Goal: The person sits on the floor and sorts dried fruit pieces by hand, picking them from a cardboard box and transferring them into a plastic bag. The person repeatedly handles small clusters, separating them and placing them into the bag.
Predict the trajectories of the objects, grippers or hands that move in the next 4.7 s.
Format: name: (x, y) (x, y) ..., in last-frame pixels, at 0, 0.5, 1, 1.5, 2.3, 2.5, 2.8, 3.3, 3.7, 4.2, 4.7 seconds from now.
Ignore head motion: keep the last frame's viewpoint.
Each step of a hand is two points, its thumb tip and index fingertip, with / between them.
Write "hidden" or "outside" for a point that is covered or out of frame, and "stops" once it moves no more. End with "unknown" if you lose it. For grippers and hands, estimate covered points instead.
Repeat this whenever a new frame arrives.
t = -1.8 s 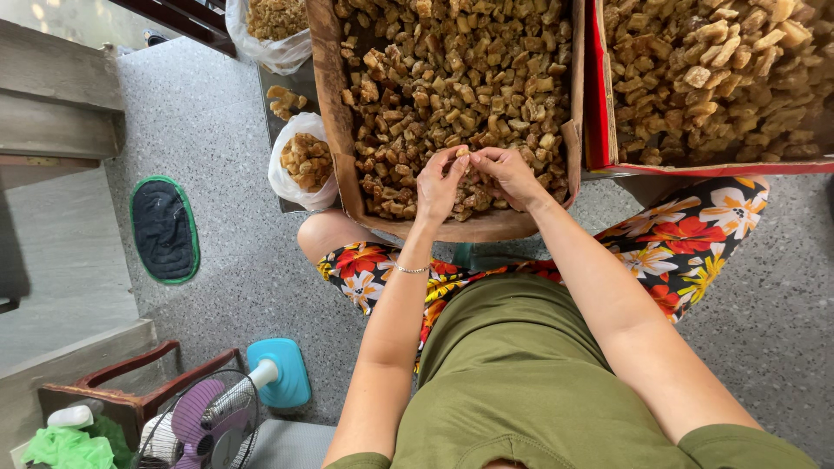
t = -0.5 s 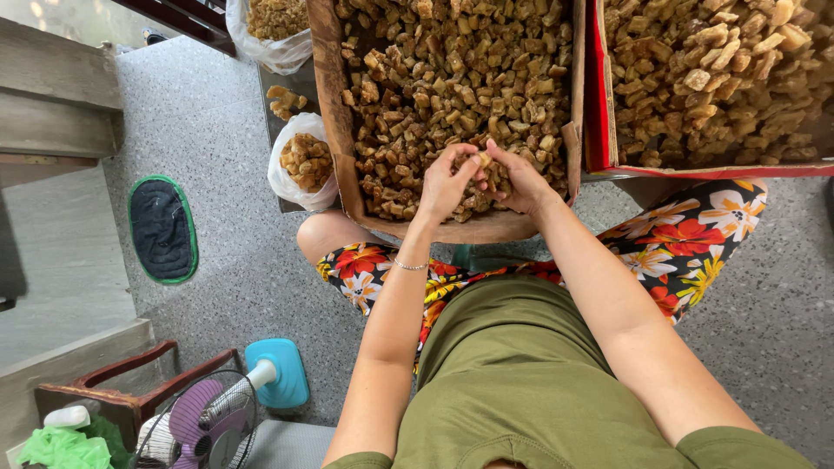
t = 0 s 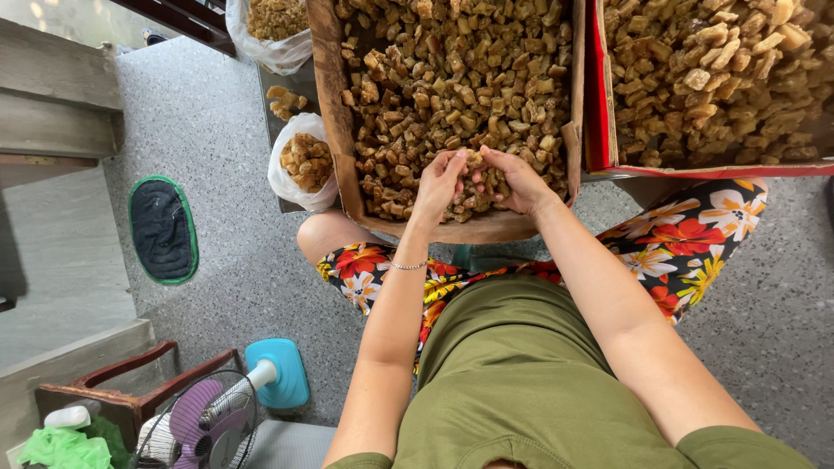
handful of golden dried fruit pieces: (485, 171) (482, 173) (485, 173) (485, 153) (482, 173) (483, 175) (483, 175) (499, 154) (502, 155) (600, 90) hidden
left hand: (461, 154)/(468, 156) (467, 162)/(469, 143) (472, 149)/(468, 145) (469, 143)/(472, 132) (468, 148)/(466, 145) (468, 148)/(469, 148) (458, 146)/(466, 154) (459, 149)/(461, 137) (491, 173)/(499, 130) (441, 175)/(435, 147) (494, 181)/(479, 141)
right hand: (487, 146)/(477, 164) (481, 152)/(477, 163) (483, 150)/(476, 155) (491, 145)/(480, 144) (482, 152)/(476, 154) (481, 154)/(478, 157) (478, 156)/(478, 158) (506, 133)/(487, 128) (525, 122)/(486, 127) (644, 66)/(619, 60) (649, 46)/(660, 31)

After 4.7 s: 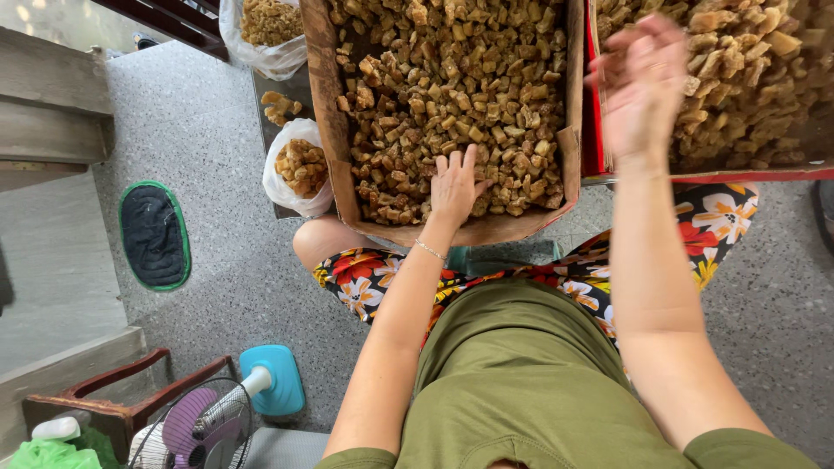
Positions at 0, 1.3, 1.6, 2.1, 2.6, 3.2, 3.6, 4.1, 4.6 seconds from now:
handful of golden dried fruit pieces: hidden (465, 160) (464, 154) (485, 151) (477, 157) (484, 173) (488, 171) (496, 158) (508, 153)
left hand: (489, 183)/(473, 143) (450, 155)/(460, 154) (469, 161)/(463, 149) (478, 168)/(469, 146) (460, 156)/(466, 155) (460, 143)/(474, 132) (469, 136)/(483, 120) (476, 148)/(485, 133) (468, 213)/(462, 185)
right hand: (640, 51)/(651, 36) (484, 146)/(474, 150) (481, 150)/(476, 152) (495, 140)/(485, 145) (491, 145)/(476, 138) (506, 130)/(474, 142) (508, 129)/(473, 141) (520, 121)/(488, 131) (539, 116)/(502, 118)

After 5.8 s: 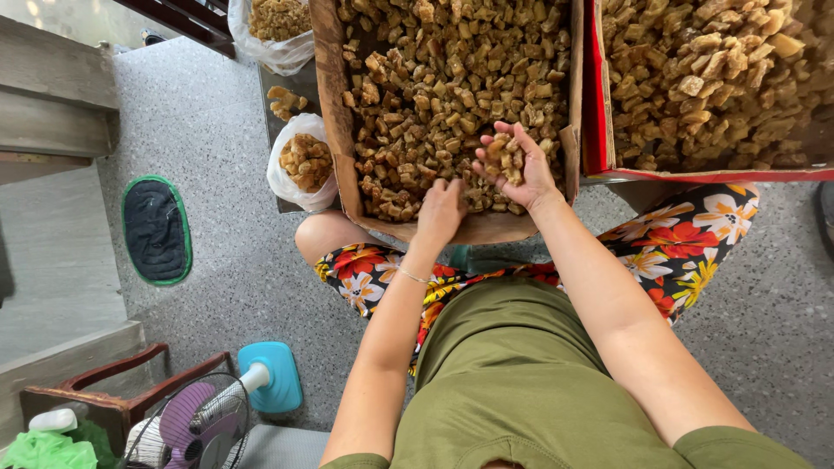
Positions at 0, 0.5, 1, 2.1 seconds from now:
left hand: (460, 199)/(459, 178) (480, 170)/(487, 140) (480, 142)/(473, 124) (468, 156)/(475, 137)
right hand: (522, 125)/(500, 126) (529, 124)/(482, 127) stops

